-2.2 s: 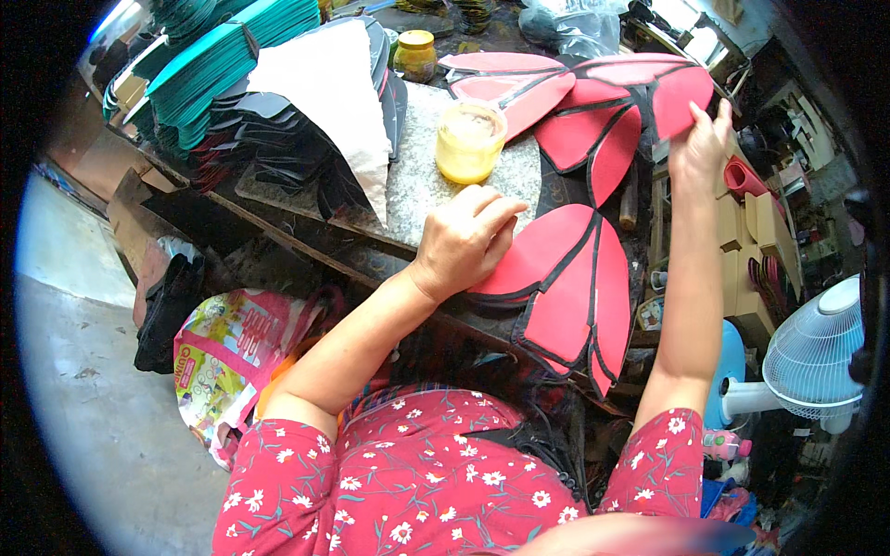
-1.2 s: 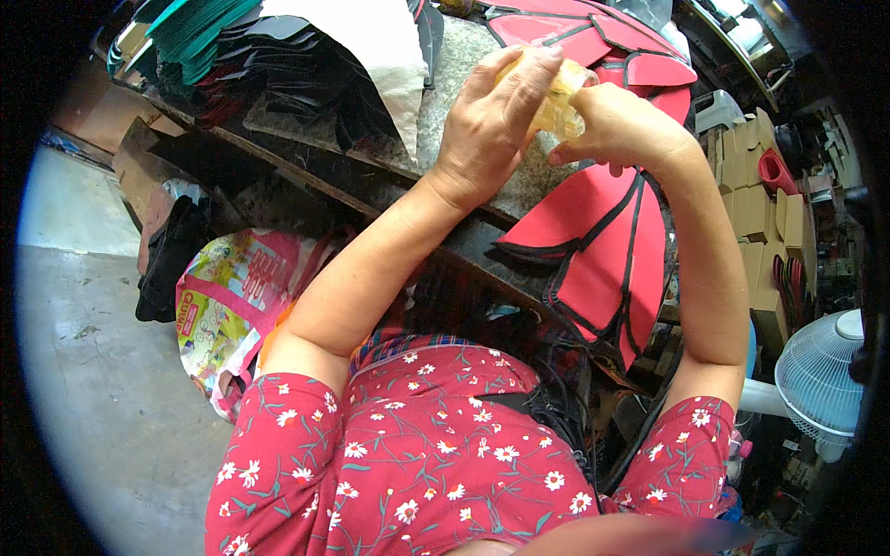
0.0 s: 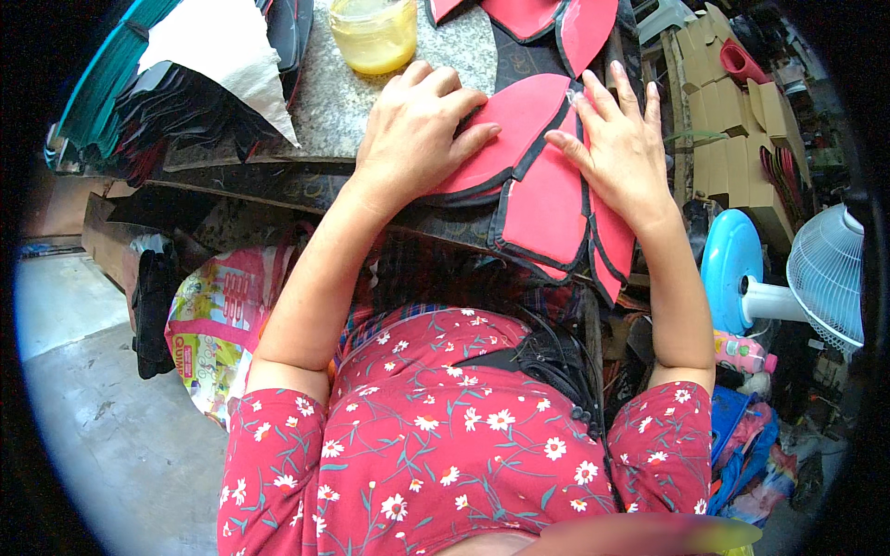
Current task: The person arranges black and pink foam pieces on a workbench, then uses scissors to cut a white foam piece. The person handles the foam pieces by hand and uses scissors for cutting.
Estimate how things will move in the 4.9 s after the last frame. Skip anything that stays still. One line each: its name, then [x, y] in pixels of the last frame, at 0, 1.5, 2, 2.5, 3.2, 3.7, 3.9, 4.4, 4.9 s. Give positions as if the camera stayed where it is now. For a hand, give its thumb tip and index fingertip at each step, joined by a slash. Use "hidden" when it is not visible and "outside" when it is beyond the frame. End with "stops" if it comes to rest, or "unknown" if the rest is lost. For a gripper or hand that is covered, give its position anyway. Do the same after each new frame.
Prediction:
pink foam piece with black edging: [542, 178] [547, 173] [544, 169] [582, 137] outside outside stops
clear jar of yellow glue: [374, 31] [374, 31] [374, 31] [374, 31] [391, 21] [447, 29] [452, 45] [394, 31] [373, 38]
left hand: [494, 131]/[474, 103] [494, 139]/[477, 103] [489, 140]/[475, 104] [505, 109]/[491, 75] [424, 43]/outside [433, 54]/outside [443, 56]/outside [419, 45]/outside [494, 161]/[466, 131]
right hand: [551, 136]/[581, 88] [588, 126]/[570, 92] [610, 261]/[568, 218] [664, 176]/[701, 119] outside [493, 66]/[466, 18] [464, 106]/[460, 68] [699, 54]/[663, 23] [562, 159]/[592, 111]

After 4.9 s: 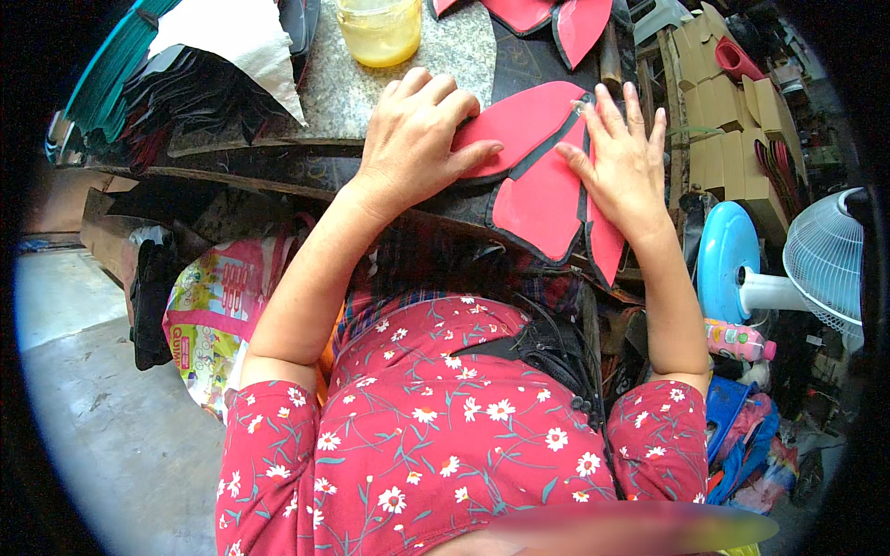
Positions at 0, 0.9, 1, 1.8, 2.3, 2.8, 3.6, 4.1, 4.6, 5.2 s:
pink foam piece with black edging: [545, 170] [543, 178] [553, 174] [550, 173] [571, 166] [595, 38] [552, 88] stops
white sheet: [239, 39] [239, 39] [239, 39] [239, 39] [239, 39] [239, 39] [239, 39] [175, 23] [436, 33] [564, 22]
left hand: [494, 146]/[467, 117] [489, 141]/[466, 115] [488, 141]/[466, 115] [481, 145]/[455, 122] [512, 163]/[493, 144] [567, 49]/outside [213, 122]/[189, 100] [210, 54]/[201, 38] [505, 305]/[544, 273] [123, 89]/[105, 100]
right hand: [560, 147]/[589, 101] [607, 165]/[544, 155] [648, 133]/[595, 111] [625, 196]/[578, 161] [687, 227]/[644, 181] [644, 107]/[693, 84] [460, 54]/outside outside [500, 2]/outside outside

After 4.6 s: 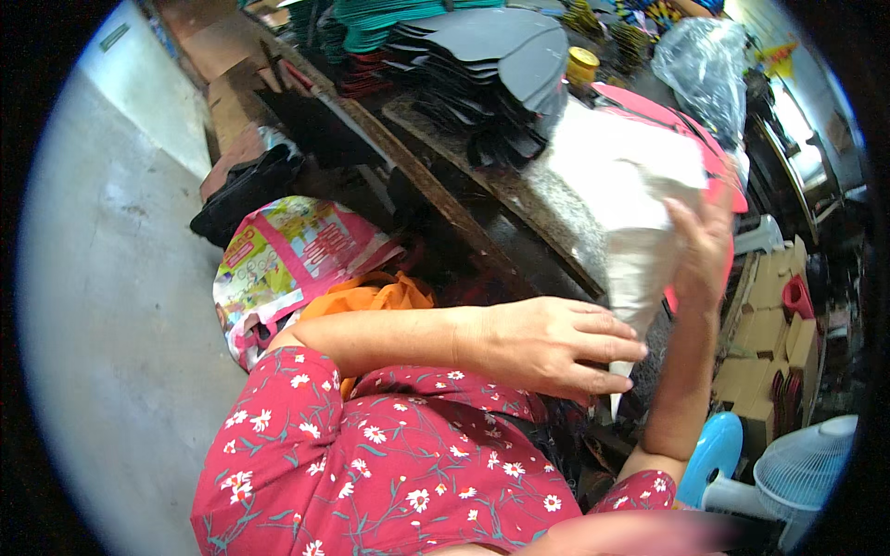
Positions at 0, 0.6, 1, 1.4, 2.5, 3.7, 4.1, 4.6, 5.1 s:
white sheet: [634, 202] [692, 226] stops
stack of black foam pieces: [487, 76] [487, 76] [487, 76] [487, 76] [487, 76] [499, 71] [496, 73] [512, 104] [504, 105]
left hand: [587, 386]/[624, 376] [389, 23]/[364, 12] [346, 66]/[337, 68] [304, 259]/[272, 247] [355, 185]/[343, 172] [466, 58]/[432, 35] [457, 57]/[432, 35] [446, 76]/[427, 52] [394, 59]/[410, 71]
right hand: [675, 205]/[728, 160] [716, 216]/[762, 194] [607, 168]/[643, 129] [596, 180]/[629, 142] [581, 174]/[648, 130] [545, 87]/[598, 99] [529, 98]/[569, 97] [559, 164]/[598, 145] [587, 153]/[609, 130]

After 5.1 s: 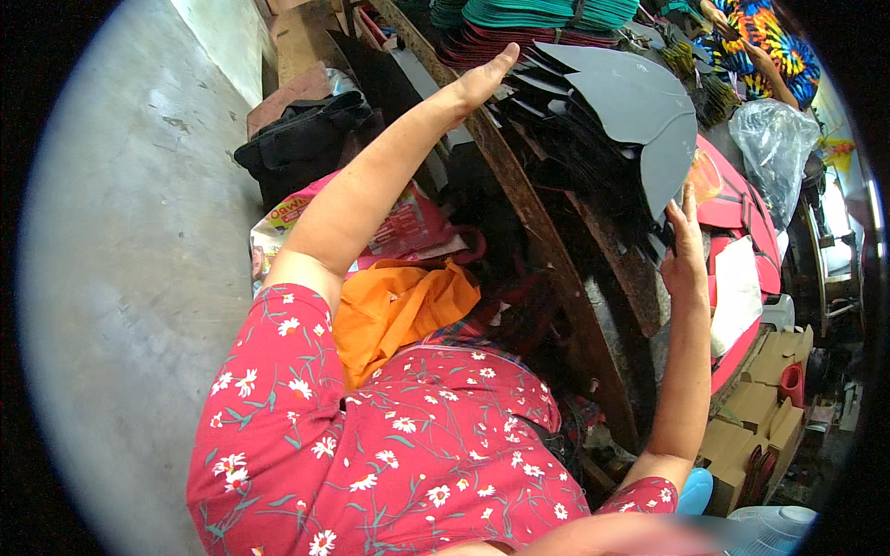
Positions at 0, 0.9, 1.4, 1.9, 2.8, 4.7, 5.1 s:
stack of black foam pieces: [612, 132] [650, 223] [658, 263] [638, 262] [376, 227] [348, 249] [331, 231]
left hand: [513, 45]/[513, 60] [600, 188]/[589, 168] [611, 115]/[592, 128] [627, 171]/[610, 210] [326, 188]/[348, 189] [378, 200]/[359, 166] [453, 200]/[455, 174]
right hand: [667, 201]/[686, 182] [704, 308]/[713, 265] [753, 321]/[715, 298] [708, 333]/[700, 315] [429, 235]/[477, 198] [698, 334]/[740, 320] [692, 332]/[739, 314]

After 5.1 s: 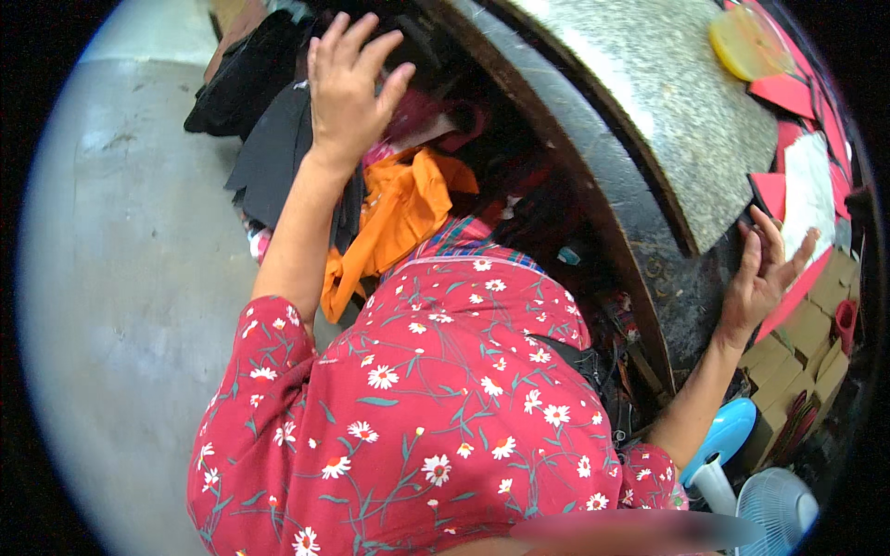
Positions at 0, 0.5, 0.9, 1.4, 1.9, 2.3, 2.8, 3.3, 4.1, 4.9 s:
clear jar of yellow glue: [750, 44] [750, 44] [750, 44] [750, 44] [750, 44] [750, 44] [759, 82] [760, 76] outside outside
left hand: [406, 70]/[397, 38] [564, 188]/[597, 175] [673, 140]/[693, 119] [672, 142]/[688, 116] [679, 146]/[693, 116] [723, 95]/[725, 30] [737, 100]/[769, 44] [737, 91]/[774, 44] outside outside
right hand: [756, 233]/[812, 226] [729, 207]/[793, 200] [734, 208]/[796, 201] [793, 263]/[827, 302] [765, 227]/[825, 257] [773, 229]/[831, 261] [776, 179]/[796, 162] [757, 103]/[761, 80] unknown

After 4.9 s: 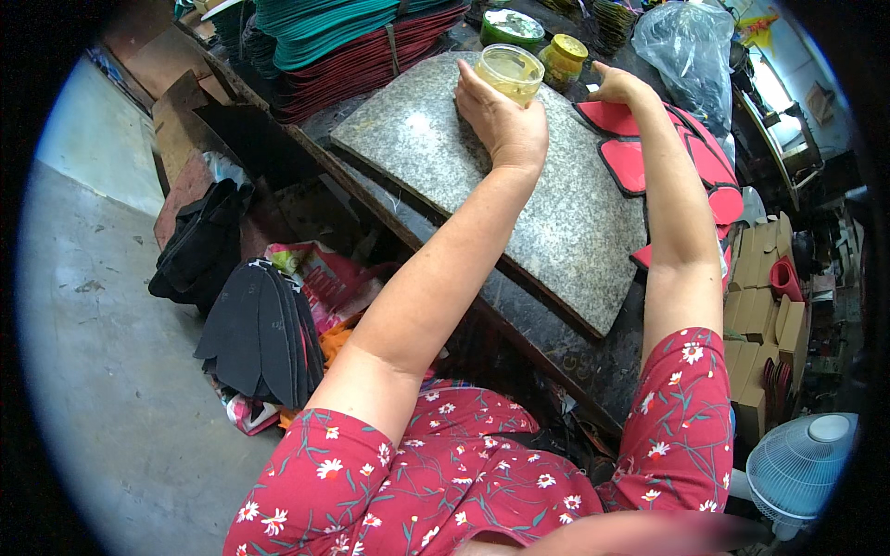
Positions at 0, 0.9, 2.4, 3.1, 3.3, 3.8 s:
clear jar of yellow glue: [508, 78] [497, 73] [466, 48] [476, 44] [483, 49] [483, 49]
white and blue jar cover: hidden [509, 46] [451, 24] [471, 18] stops
left hand: [527, 101]/[452, 63] [467, 73]/[465, 61] [504, 84]/[452, 63] [512, 83]/[483, 45] [595, 103]/[594, 56] [644, 121]/[695, 88]
right hand: [581, 101]/[593, 63] [503, 84]/[495, 21] [456, 41]/outside [605, 318]/[630, 265] [629, 369]/[659, 330] [626, 365]/[666, 330]

